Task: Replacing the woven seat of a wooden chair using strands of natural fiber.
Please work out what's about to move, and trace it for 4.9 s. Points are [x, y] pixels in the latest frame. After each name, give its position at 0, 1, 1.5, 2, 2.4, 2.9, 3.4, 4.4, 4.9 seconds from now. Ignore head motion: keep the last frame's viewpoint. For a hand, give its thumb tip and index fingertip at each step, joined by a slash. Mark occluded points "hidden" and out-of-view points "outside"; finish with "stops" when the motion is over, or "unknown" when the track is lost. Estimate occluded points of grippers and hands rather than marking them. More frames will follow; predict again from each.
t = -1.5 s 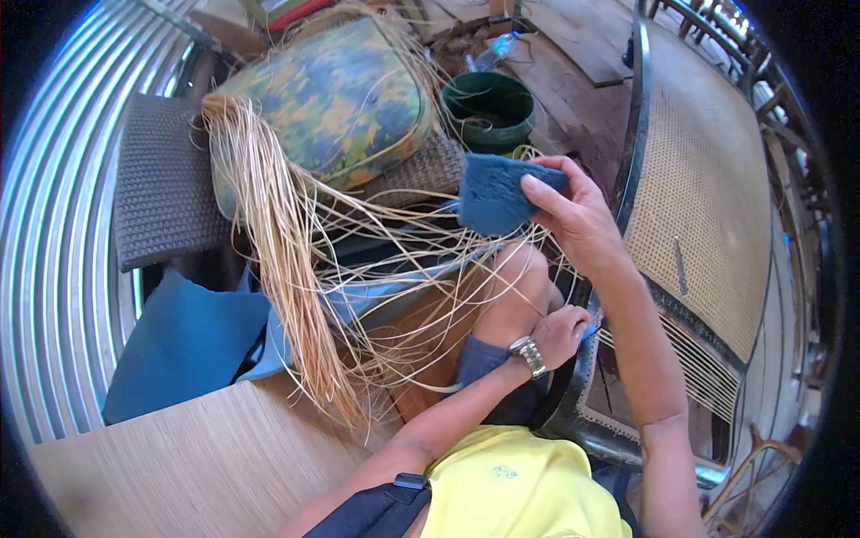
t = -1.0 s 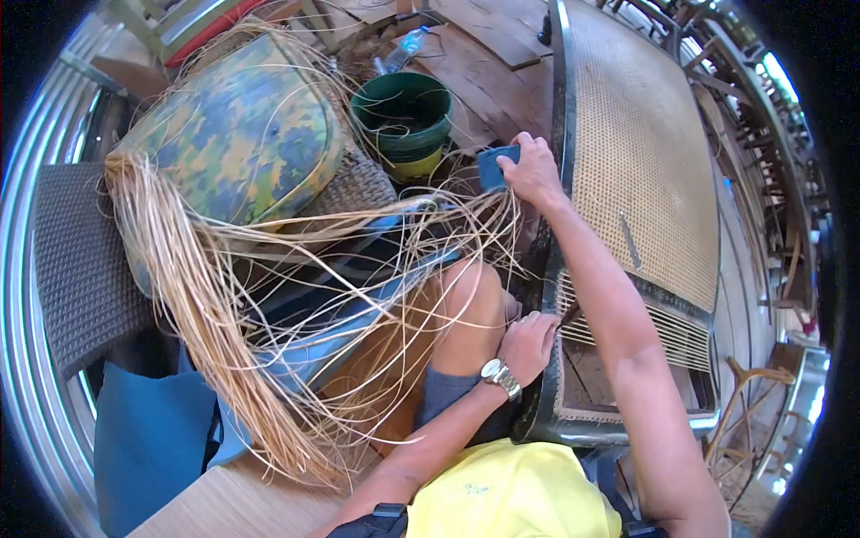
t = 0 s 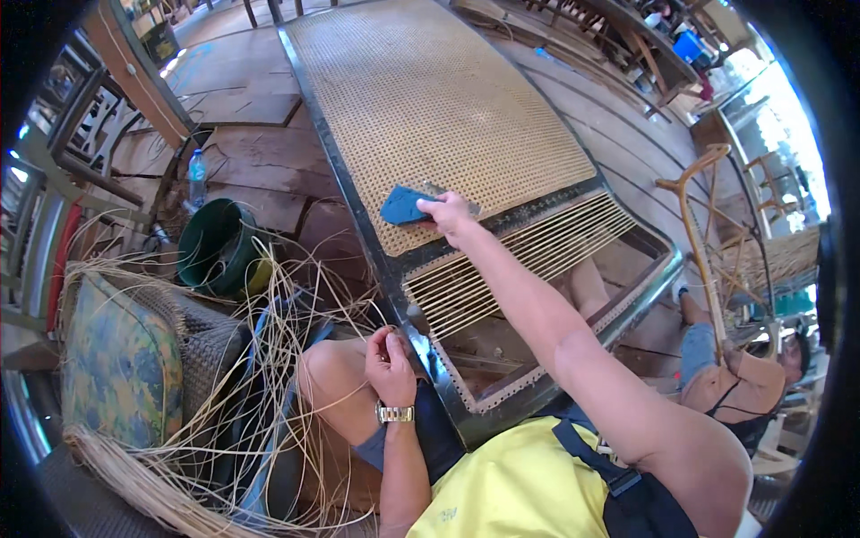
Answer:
blue sponge: [404, 206] [493, 206] [604, 170] [591, 177] [601, 175] stops
long rattan strand: hidden hidden hidden hidden [489, 226] [599, 260] [611, 266] [594, 355] [609, 376]
left hand: [393, 333]/[392, 327] [355, 333]/[353, 328] [316, 307]/[314, 302] [295, 229]/[281, 224] [417, 178]/[417, 176] [145, 182]/[169, 169] [606, 190]/[596, 176] [538, 339]/[529, 339] [373, 316]/[361, 317]
right hand: [416, 201]/[427, 198] [515, 203]/[514, 192] [619, 174]/[618, 174] [611, 172]/[619, 180] [536, 250]/[518, 253] [680, 284]/[678, 284] [682, 356]/[679, 366] [692, 351]/[688, 350] [710, 377]/[708, 375]

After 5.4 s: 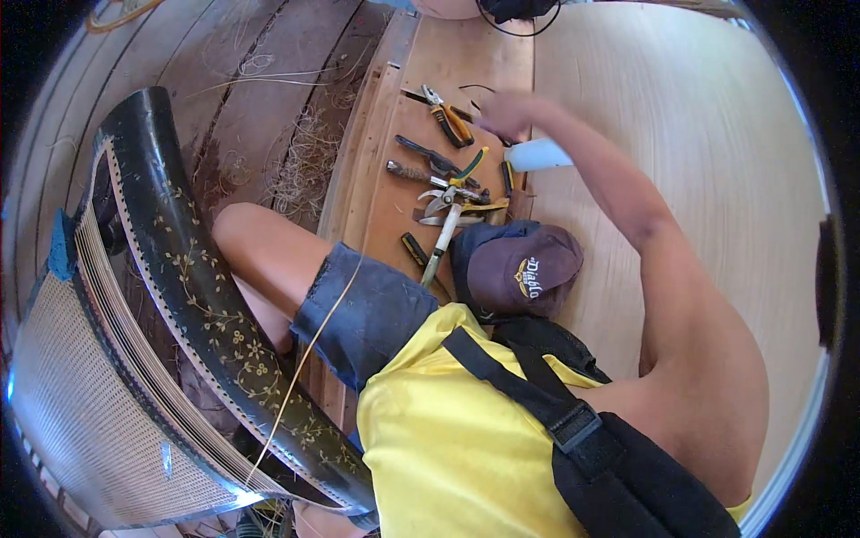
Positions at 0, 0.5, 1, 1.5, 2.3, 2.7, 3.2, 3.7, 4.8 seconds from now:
long rattan strand: [302, 363] [205, 292] [158, 296] stops
wooden block with metal blades: [519, 206] [507, 210] [502, 198] [210, 448] [237, 510] outside outside [249, 522] outside
left hand: outside outside [252, 499]/[233, 486] [199, 480]/[209, 418] [209, 488]/[200, 446] [211, 481]/[209, 445] [223, 478]/[232, 446] [213, 476]/[218, 442] [219, 489]/[231, 463]
right hand: [487, 130]/[498, 123] [495, 208]/[499, 193] [490, 167]/[492, 145] [169, 299]/[198, 298] [258, 477]/[256, 445] [229, 472]/[198, 485] [260, 471]/[247, 478] [81, 346]/[116, 380] [219, 494]/[186, 472]

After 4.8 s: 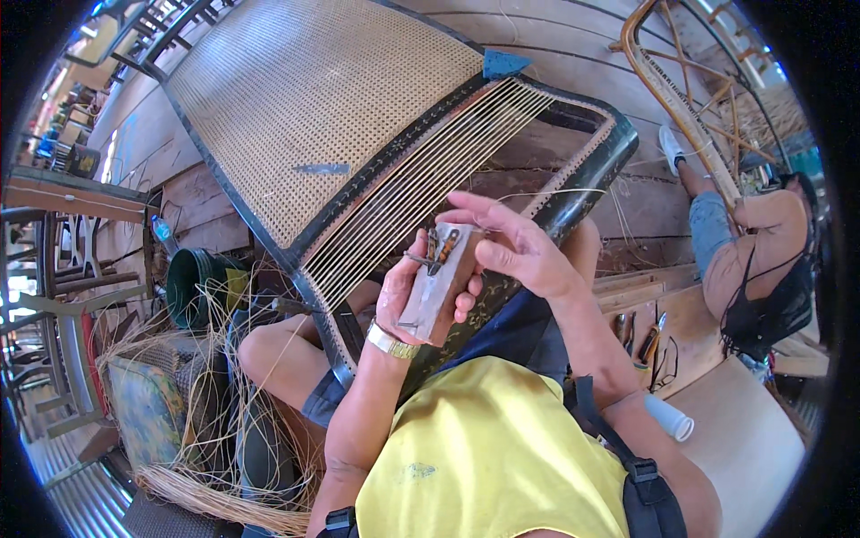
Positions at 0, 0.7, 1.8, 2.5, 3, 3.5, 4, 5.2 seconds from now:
wooden block with metal blades: [439, 282] [413, 238] [381, 259] [390, 257] [405, 270] [406, 269] [417, 265] [417, 258]
left hand: [409, 230]/[476, 247] [388, 261]/[404, 232] [404, 294]/[384, 237] [412, 291]/[397, 249] [414, 301]/[411, 262] [404, 288]/[417, 261] [412, 275]/[426, 260] [425, 278]/[422, 257]
right hand: [487, 233]/[460, 197] [440, 276]/[455, 239] [423, 291]/[426, 260] [430, 294]/[402, 256] [439, 319]/[415, 275] [429, 312]/[422, 264] [435, 286]/[436, 254] [473, 300]/[453, 282]

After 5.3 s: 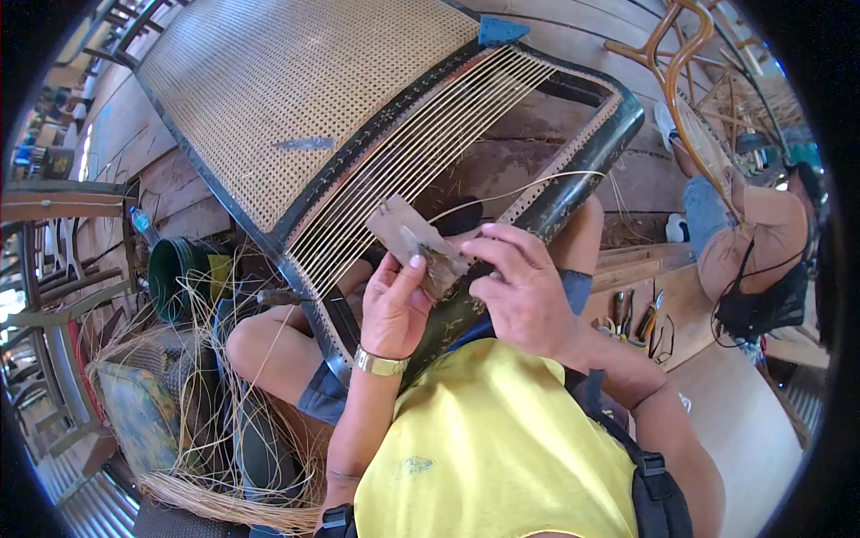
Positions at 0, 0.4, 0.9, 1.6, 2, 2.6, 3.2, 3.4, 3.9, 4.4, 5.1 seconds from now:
wooden block with metal blades: [417, 245] [419, 240] [436, 235] [508, 232] [488, 201] [433, 209] [436, 211] [430, 210] [430, 216] [423, 220] [429, 224]
left hand: [419, 258]/[419, 234] [420, 264]/[426, 231] [444, 268]/[439, 239] [471, 247]/[472, 222] [466, 216]/[484, 214] [438, 243]/[429, 208] [439, 249]/[421, 209] [434, 246]/[423, 214] [425, 243]/[424, 218] [414, 256]/[413, 224] [420, 249]/[418, 229]
right hand: [488, 291]/[472, 275] [471, 280]/[460, 259] [477, 275]/[474, 260] [544, 270]/[552, 266] [498, 295]/[505, 283] [677, 244]/[679, 248] [630, 275]/[636, 283] [631, 268]/[637, 279] [629, 263]/[635, 273] [627, 261]/[632, 269] [623, 262]/[626, 267]

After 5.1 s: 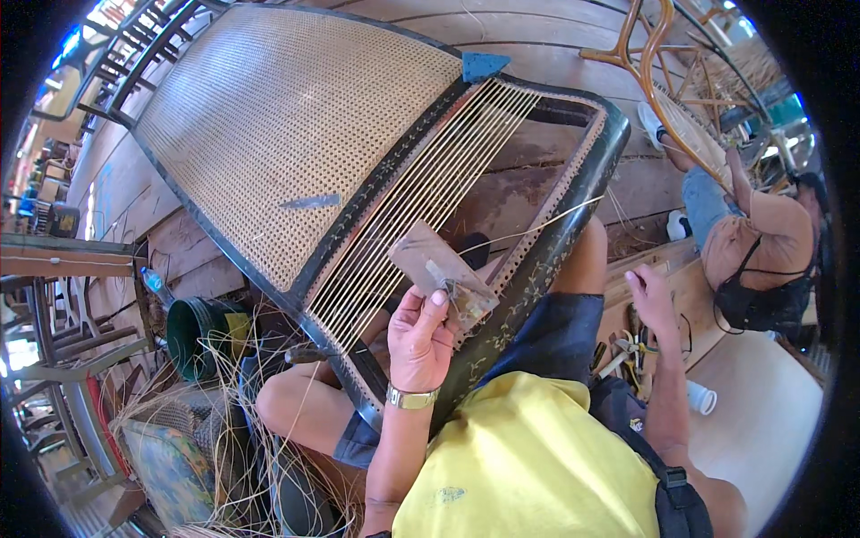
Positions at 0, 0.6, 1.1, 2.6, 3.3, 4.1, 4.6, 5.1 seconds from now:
wooden block with metal blades: [442, 274] [433, 270] [435, 267] [408, 268] [415, 259] [433, 257] [437, 261] [438, 266]
metal-handled hammer: [635, 327] [635, 327] [635, 327] [635, 327] [628, 332] [655, 337] [683, 333] [670, 322]
left hand: [437, 299]/[432, 280] [446, 296]/[428, 279] [451, 298]/[429, 278] [394, 272]/[407, 259] [399, 259]/[412, 243] [404, 254]/[427, 241] [414, 261]/[431, 248] [425, 263]/[437, 247]
right hand: [630, 275]/[634, 279] [626, 278]/[629, 278] [626, 276]/[629, 277] [650, 326]/[653, 331] [624, 333]/[631, 329] [648, 333]/[658, 321] [677, 324]/[682, 322] [677, 316]/[680, 308]

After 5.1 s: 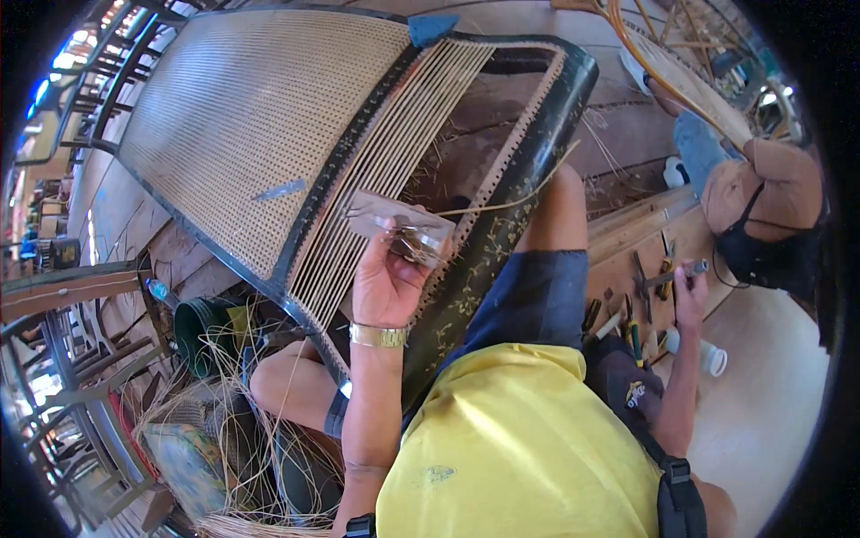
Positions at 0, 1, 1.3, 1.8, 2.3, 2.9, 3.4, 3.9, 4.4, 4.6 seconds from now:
wooden block with metal blades: [399, 227] [420, 246] [408, 252] [405, 260] [408, 258] [418, 258] [417, 260] [395, 256] [384, 262] [381, 264]
metal-handled hammer: [672, 276] [613, 204] [567, 248] [498, 293] [475, 282] [503, 331] [504, 319] [543, 219] [561, 242] [563, 239]
left hand: [383, 225]/[398, 209] [416, 260]/[421, 224] [411, 268]/[411, 233] [385, 252]/[401, 250] [391, 255]/[416, 252] [397, 254]/[424, 248] [392, 255]/[423, 251] [375, 254]/[397, 243] [395, 288]/[377, 240] [407, 292]/[375, 243]
right hand: [678, 269]/[682, 261] [622, 234]/[607, 218] [570, 271]/[572, 258] [525, 289]/[508, 272] [503, 286]/[493, 264] [518, 309]/[508, 287] [520, 299]/[510, 276] [546, 245]/[547, 232] [564, 259]/[562, 261] [565, 256]/[562, 259]

